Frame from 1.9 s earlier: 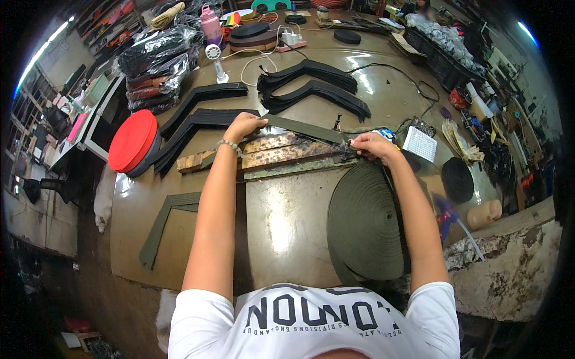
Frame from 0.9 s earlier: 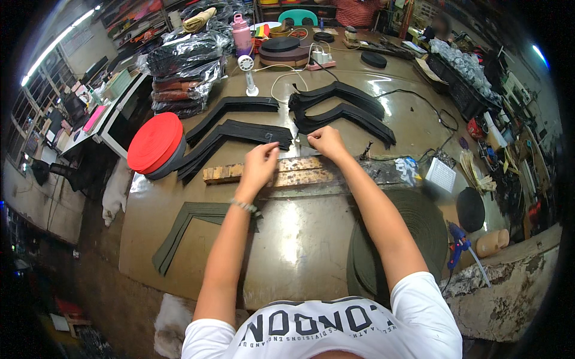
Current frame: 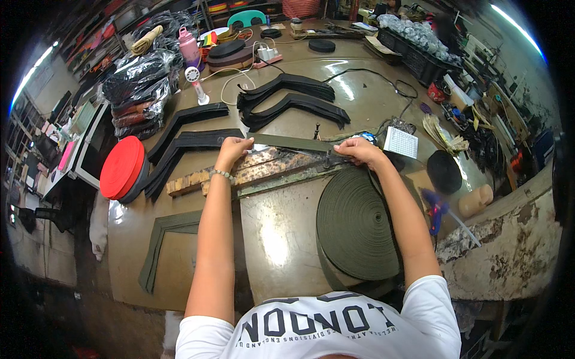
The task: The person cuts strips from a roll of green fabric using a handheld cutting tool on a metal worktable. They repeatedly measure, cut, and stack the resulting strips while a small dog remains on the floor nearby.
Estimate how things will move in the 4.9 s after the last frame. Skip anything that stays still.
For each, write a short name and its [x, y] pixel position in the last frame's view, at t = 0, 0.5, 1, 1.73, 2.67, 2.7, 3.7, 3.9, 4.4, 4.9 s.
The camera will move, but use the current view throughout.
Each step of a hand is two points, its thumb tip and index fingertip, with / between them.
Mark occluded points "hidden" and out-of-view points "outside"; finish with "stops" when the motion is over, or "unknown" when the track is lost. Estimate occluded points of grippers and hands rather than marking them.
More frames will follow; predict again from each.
green webbing strip: [287, 142] [287, 143] [285, 143] [227, 243] [228, 240] [228, 240] [244, 129] [251, 134] [258, 137] [255, 138]
left hand: [254, 138]/[251, 146] [252, 139]/[249, 148] [256, 133]/[244, 131] [253, 219]/[248, 209] [256, 220]/[252, 212] [256, 220]/[252, 212] [247, 131]/[245, 138] [249, 137]/[243, 144] stops
right hand: [333, 148]/[342, 156] [332, 149]/[340, 155] [358, 143]/[360, 144] [276, 208]/[277, 200] [271, 218]/[265, 207] [269, 218]/[264, 207] [337, 134]/[347, 142] [328, 135]/[340, 143] [329, 150]/[337, 158] [329, 153]/[338, 160]

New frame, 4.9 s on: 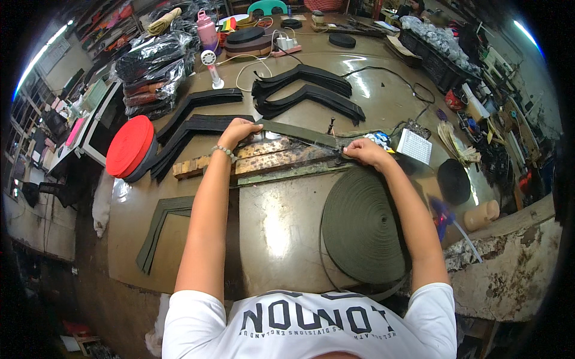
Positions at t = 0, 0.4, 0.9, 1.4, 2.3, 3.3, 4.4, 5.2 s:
green webbing strip: [268, 127] [219, 139] [177, 202] stops
green webbing strip: hidden hidden hidden [274, 126] [303, 135] [279, 146] [227, 237] [258, 203]
left hand: [262, 126]/[255, 135] [209, 139]/[205, 129] [219, 150]/[218, 142] [267, 127]/[264, 137] [264, 127]/[260, 136] [313, 159]/[318, 146] [262, 215]/[257, 208] [259, 203]/[257, 193]
right hand: [341, 149]/[349, 157] [344, 123]/[346, 124] [272, 121]/[275, 119] [289, 129]/[299, 123] [345, 145]/[354, 153] [468, 197]/[468, 194] [278, 211]/[275, 204] [285, 209]/[286, 198]

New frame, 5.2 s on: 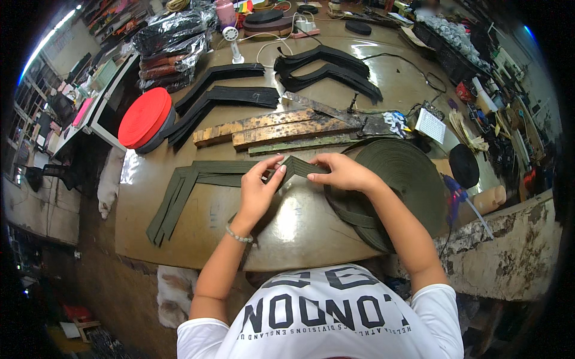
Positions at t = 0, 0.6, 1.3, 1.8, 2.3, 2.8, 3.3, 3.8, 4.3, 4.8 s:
large roll of green webbing: [397, 191] [390, 196] [381, 200] [383, 198] [382, 198] [387, 193] [388, 195] [398, 197] stops
green webbing strip: [287, 165] [286, 82] [294, 99] [294, 99] [295, 100] [293, 98] [262, 94] [195, 167] stops
left hand: [285, 169]/[282, 160] [278, 85]/[274, 90] [284, 101]/[279, 107] [287, 100]/[279, 108] [287, 100]/[278, 106] [290, 97]/[282, 92] [260, 93]/[254, 88] [271, 154]/[276, 145] [398, 195]/[403, 189] [396, 194]/[408, 194]
right hand: [309, 177]/[309, 167] [391, 106]/[391, 115] [373, 115]/[378, 125] [368, 122]/[374, 129] [367, 121]/[374, 127] [370, 120]/[376, 123] [404, 142]/[409, 149] [339, 238]/[351, 223] [356, 269]/[360, 259] [384, 332]/[386, 330]

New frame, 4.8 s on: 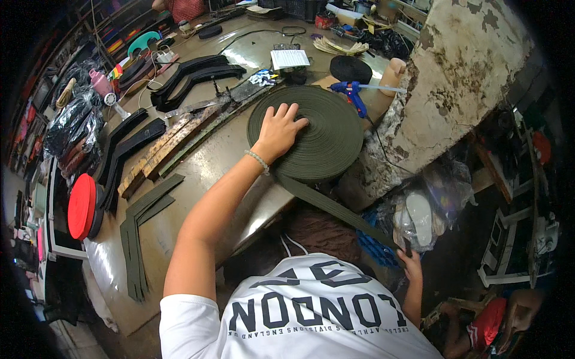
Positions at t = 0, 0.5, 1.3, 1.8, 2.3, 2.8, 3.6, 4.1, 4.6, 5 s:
large roll of green webbing: [307, 132] [292, 129] [280, 131] [284, 138] [286, 142] [287, 142] [275, 127] [271, 124] [279, 127] [282, 127]
green webbing strip: hidden hidden [192, 97] [200, 103] [200, 107] [200, 108] [187, 110] [178, 196] [192, 216] [192, 215]
left hand: [293, 127]/[305, 120] [282, 125]/[288, 119] [160, 113]/[165, 115] [169, 119]/[172, 124] [169, 120]/[172, 126] [169, 120]/[172, 127] [216, 107]/[210, 97] [190, 168]/[186, 160] [204, 188]/[200, 183] [205, 188]/[200, 184]
right hand: [399, 251]/[400, 249] [424, 277]/[431, 279] [222, 74]/[237, 80] [232, 81]/[241, 84] [238, 93]/[248, 93] [237, 94]/[245, 93] [262, 69]/[263, 65] [219, 159]/[214, 147] [221, 175]/[218, 170] [218, 178]/[213, 173]

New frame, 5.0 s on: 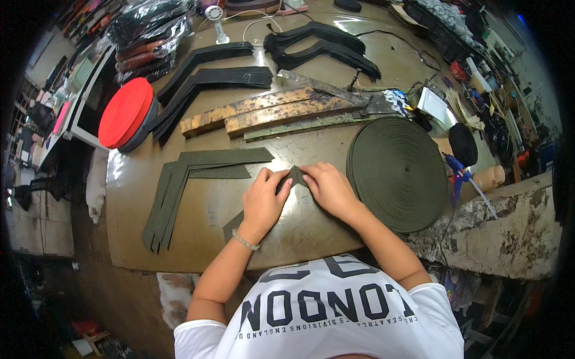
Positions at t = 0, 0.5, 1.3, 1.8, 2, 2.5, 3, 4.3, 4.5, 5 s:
large roll of green webbing: [398, 173] [399, 172] [391, 175] [384, 176] [383, 178] [384, 178] [385, 178] [399, 172] stops
green webbing strip: [261, 201] [260, 201] [305, 130] [329, 112] [329, 115] [329, 116] [330, 117] [266, 200] [270, 197] [273, 186]
left hand: [290, 182]/[287, 173] [292, 184]/[285, 172] [327, 107]/[322, 101] [347, 93]/[340, 89] [346, 94]/[338, 90] [346, 95]/[337, 90] [348, 93]/[340, 89] [294, 179]/[290, 171] [293, 179]/[289, 171] [289, 178]/[285, 170]
right hand: [308, 178]/[304, 168] [308, 178]/[303, 169] [406, 86]/[408, 85] [362, 93]/[362, 97] [361, 94]/[361, 98] [362, 94]/[362, 99] [365, 91]/[364, 96] [308, 176]/[306, 169] [306, 180]/[300, 173] [292, 185]/[294, 175]

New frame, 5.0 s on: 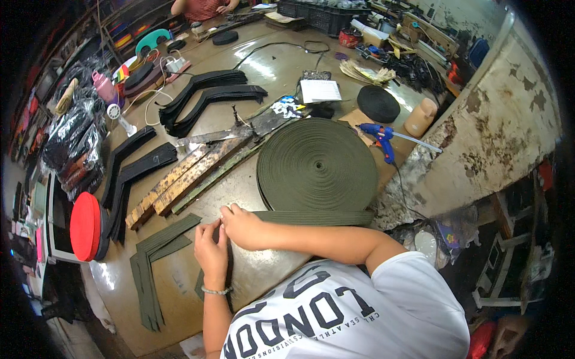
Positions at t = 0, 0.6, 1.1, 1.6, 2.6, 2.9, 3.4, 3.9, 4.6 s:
large roll of green webbing: [317, 167] [318, 168] [308, 179] [311, 177] [309, 182] [311, 184] [315, 185] [314, 179] [314, 173]
green webbing strip: [214, 241] [218, 221] [175, 139] [182, 143] [185, 144] [183, 146] [131, 210] [141, 256] [154, 255]
left hand: [222, 228]/[217, 223] [219, 220]/[218, 221] [176, 138]/[176, 141] [180, 146]/[180, 155] [180, 145]/[176, 160] [183, 146]/[179, 158] [124, 214]/[120, 209] [140, 255]/[133, 254] [156, 227]/[153, 219]
right hand: [230, 232]/[229, 222] [235, 230]/[233, 225] [264, 116]/[277, 122] [253, 114]/[266, 117] [259, 125]/[268, 129] [263, 124]/[271, 127] [268, 111]/[275, 114] [262, 114]/[266, 118] [256, 100]/[258, 103]

